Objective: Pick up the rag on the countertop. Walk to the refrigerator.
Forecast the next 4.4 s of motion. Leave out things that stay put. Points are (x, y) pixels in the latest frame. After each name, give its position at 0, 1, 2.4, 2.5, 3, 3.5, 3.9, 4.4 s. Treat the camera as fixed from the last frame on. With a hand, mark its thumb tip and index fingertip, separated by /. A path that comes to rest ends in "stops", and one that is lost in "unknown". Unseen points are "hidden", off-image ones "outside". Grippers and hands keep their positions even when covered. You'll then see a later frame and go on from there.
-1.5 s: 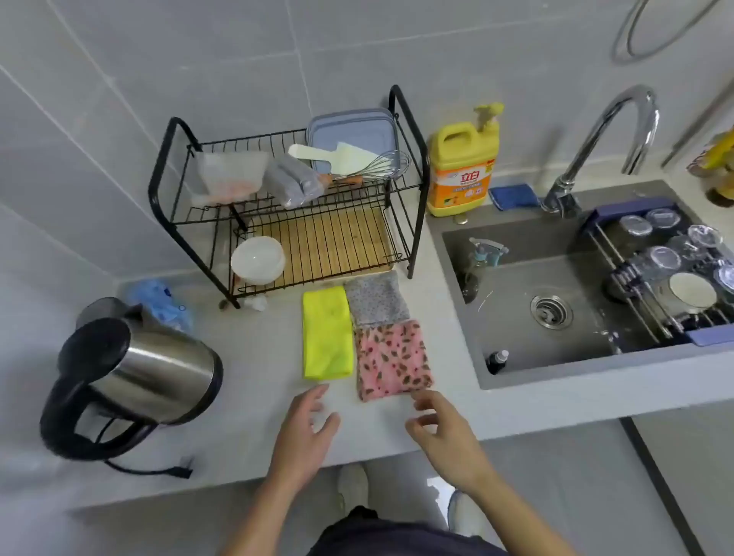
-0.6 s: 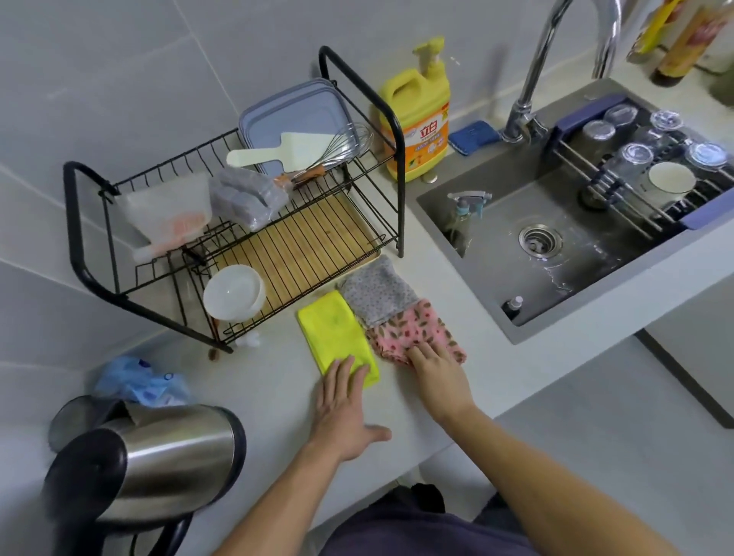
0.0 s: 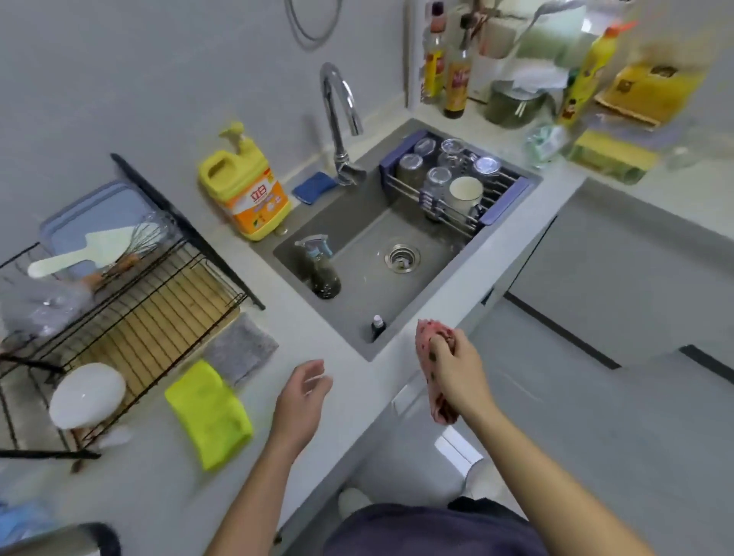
pink patterned rag: (434, 367) outside outside outside outside hidden hidden hidden
left hand: (327, 379)/(326, 366) (640, 282)/(643, 284) outside outside outside unknown
right hand: (436, 335)/(430, 334) outside outside outside outside unknown

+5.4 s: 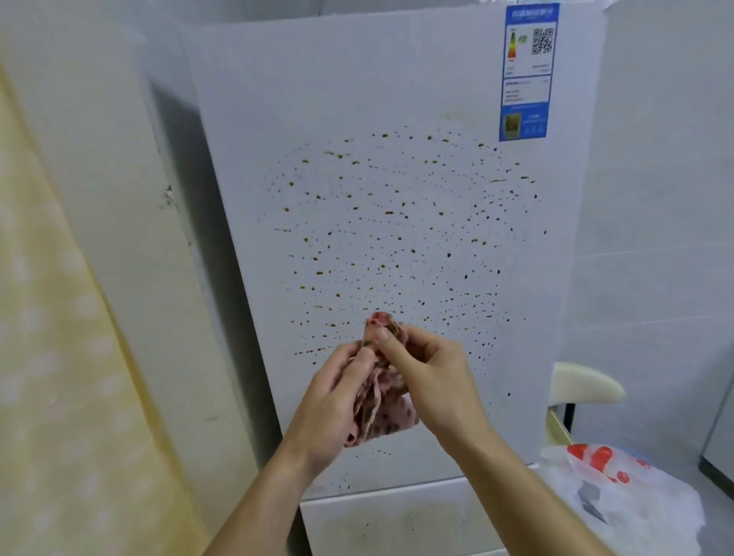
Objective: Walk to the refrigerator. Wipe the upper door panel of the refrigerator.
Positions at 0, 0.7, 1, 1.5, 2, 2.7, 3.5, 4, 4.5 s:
pink patterned rag: (382, 390) (375, 311) (359, 296) (295, 206) (269, 169) (280, 219) (265, 126) (308, 107) (337, 199)
left hand: (371, 350)/(390, 343) (356, 265)/(379, 259) (326, 251)/(346, 241) (263, 191)/(262, 177) (168, 160)/(141, 114) (163, 161)/(122, 104) (166, 163)/(126, 104) (182, 165)/(133, 103) (243, 183)/(211, 128)
right hand: (377, 329)/(370, 348) (374, 276)/(385, 249) (360, 272)/(360, 260) (348, 185)/(330, 162) (234, 188)/(240, 137) (242, 242)/(254, 191) (224, 143)/(247, 86) (259, 133)/(277, 74) (304, 221)/(313, 172)

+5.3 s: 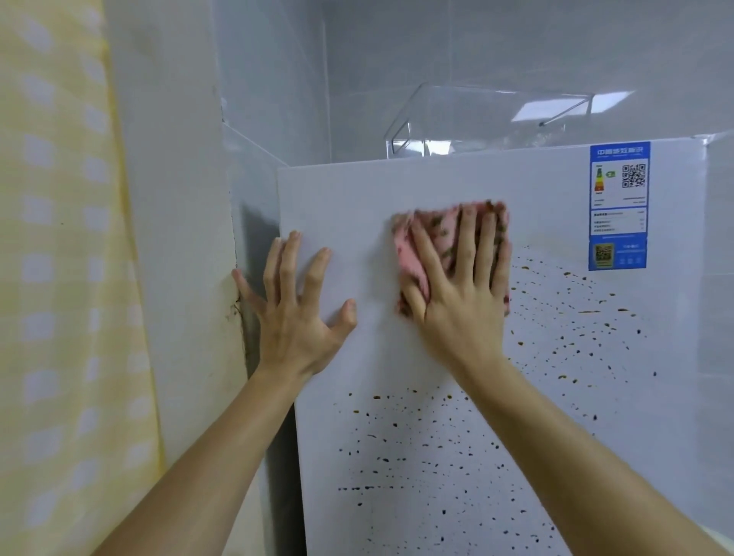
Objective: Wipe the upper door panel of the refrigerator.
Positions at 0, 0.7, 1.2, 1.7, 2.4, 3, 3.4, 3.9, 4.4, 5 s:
pink patterned rag: (451, 254) (480, 261) (486, 308) (495, 263) (511, 307) (539, 310) (560, 240) (579, 217) (624, 291) (651, 325)
left hand: (347, 296)/(322, 246) (361, 288)/(336, 240) (361, 288)/(340, 244) (360, 289)/(345, 250) (385, 294)/(363, 252) (404, 286)/(371, 251) (442, 280)/(415, 243) (452, 263)/(425, 236) (464, 269)/(437, 238) (462, 271)/(443, 239)
right hand: (407, 270)/(423, 222) (436, 274)/(456, 226) (446, 320)/(465, 275) (454, 271)/(477, 225) (470, 320)/(487, 275) (498, 318)/(515, 273) (515, 251)/(539, 203) (535, 230)/(559, 182) (577, 297)/(602, 247) (604, 334)/(629, 285)

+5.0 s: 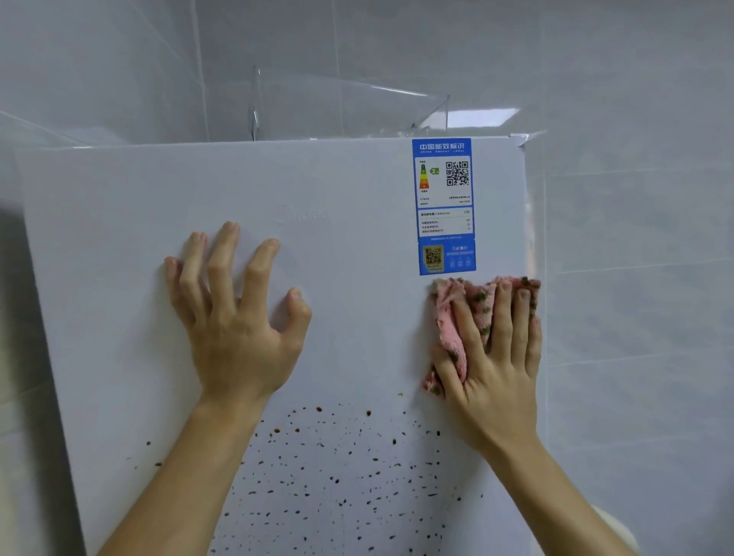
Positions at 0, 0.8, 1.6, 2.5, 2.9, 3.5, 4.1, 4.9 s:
pink patterned rag: (483, 330) (479, 293) (370, 241) (501, 313) (348, 321) (445, 283) (448, 314) (371, 313)
left hand: (283, 282)/(260, 243) (282, 282)/(258, 241) (175, 284)/(165, 235) (150, 296)/(139, 250) (152, 298)/(141, 252) (153, 297)/(139, 249) (150, 297)/(136, 250) (143, 303)/(140, 249)
right hand: (443, 342)/(463, 289) (440, 298)/(453, 248) (320, 258)/(333, 201) (482, 314)/(529, 278) (312, 332)/(312, 285) (427, 279)/(459, 239) (444, 311)/(473, 268) (377, 322)/(402, 265)

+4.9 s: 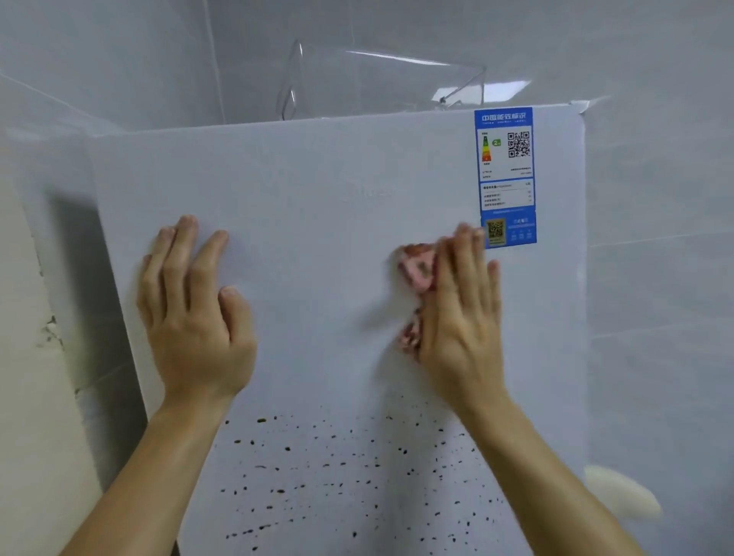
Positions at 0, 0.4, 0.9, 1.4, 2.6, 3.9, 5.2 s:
pink patterned rag: (434, 289) (496, 261) (261, 334) (283, 345) (330, 307) (264, 314) (448, 215)
left hand: (217, 286)/(211, 232) (215, 287)/(210, 233) (222, 298)/(235, 272) (242, 332)/(245, 308) (311, 291)/(297, 259) (153, 329)/(131, 277) (210, 319)/(186, 263)
right hand: (441, 298)/(464, 240) (492, 268)/(534, 231) (276, 334)/(275, 273) (265, 363)/(318, 247) (337, 308)/(338, 279) (240, 324)/(243, 269) (407, 213)/(441, 170)

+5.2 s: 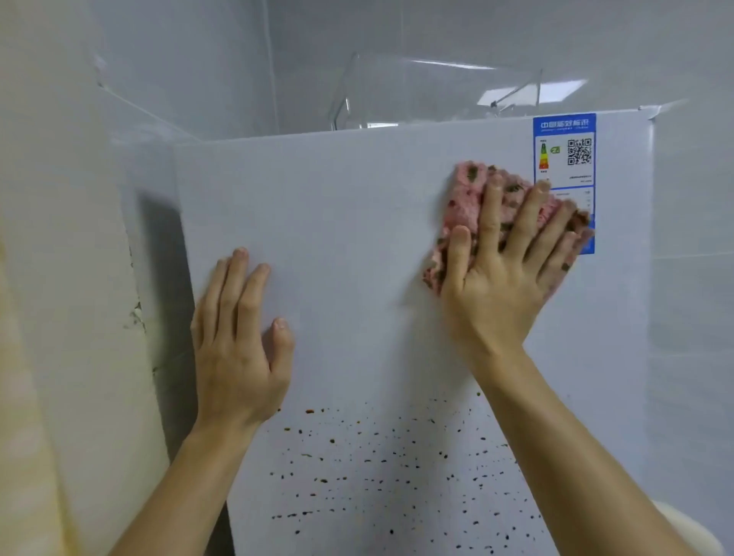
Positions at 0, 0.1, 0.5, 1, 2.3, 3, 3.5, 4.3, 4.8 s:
pink patterned rag: (505, 224) (432, 215) (297, 288) (573, 294) (571, 291) (286, 373) (230, 382) (232, 414) (269, 364)
left hand: (273, 314)/(254, 262) (258, 316)/(238, 263) (225, 322)/(204, 276) (253, 323)/(232, 275) (242, 328)/(222, 286) (163, 353)/(141, 304) (157, 367)/(130, 318) (154, 369)/(130, 320) (164, 384)/(132, 334)
right hand: (463, 221)/(499, 179) (398, 217)/(425, 169) (290, 299)/(282, 250) (550, 295)/(600, 255) (548, 298)/(601, 264) (304, 380)/(279, 336) (224, 402)/(219, 353) (242, 437)/(223, 389) (283, 379)/(275, 327)

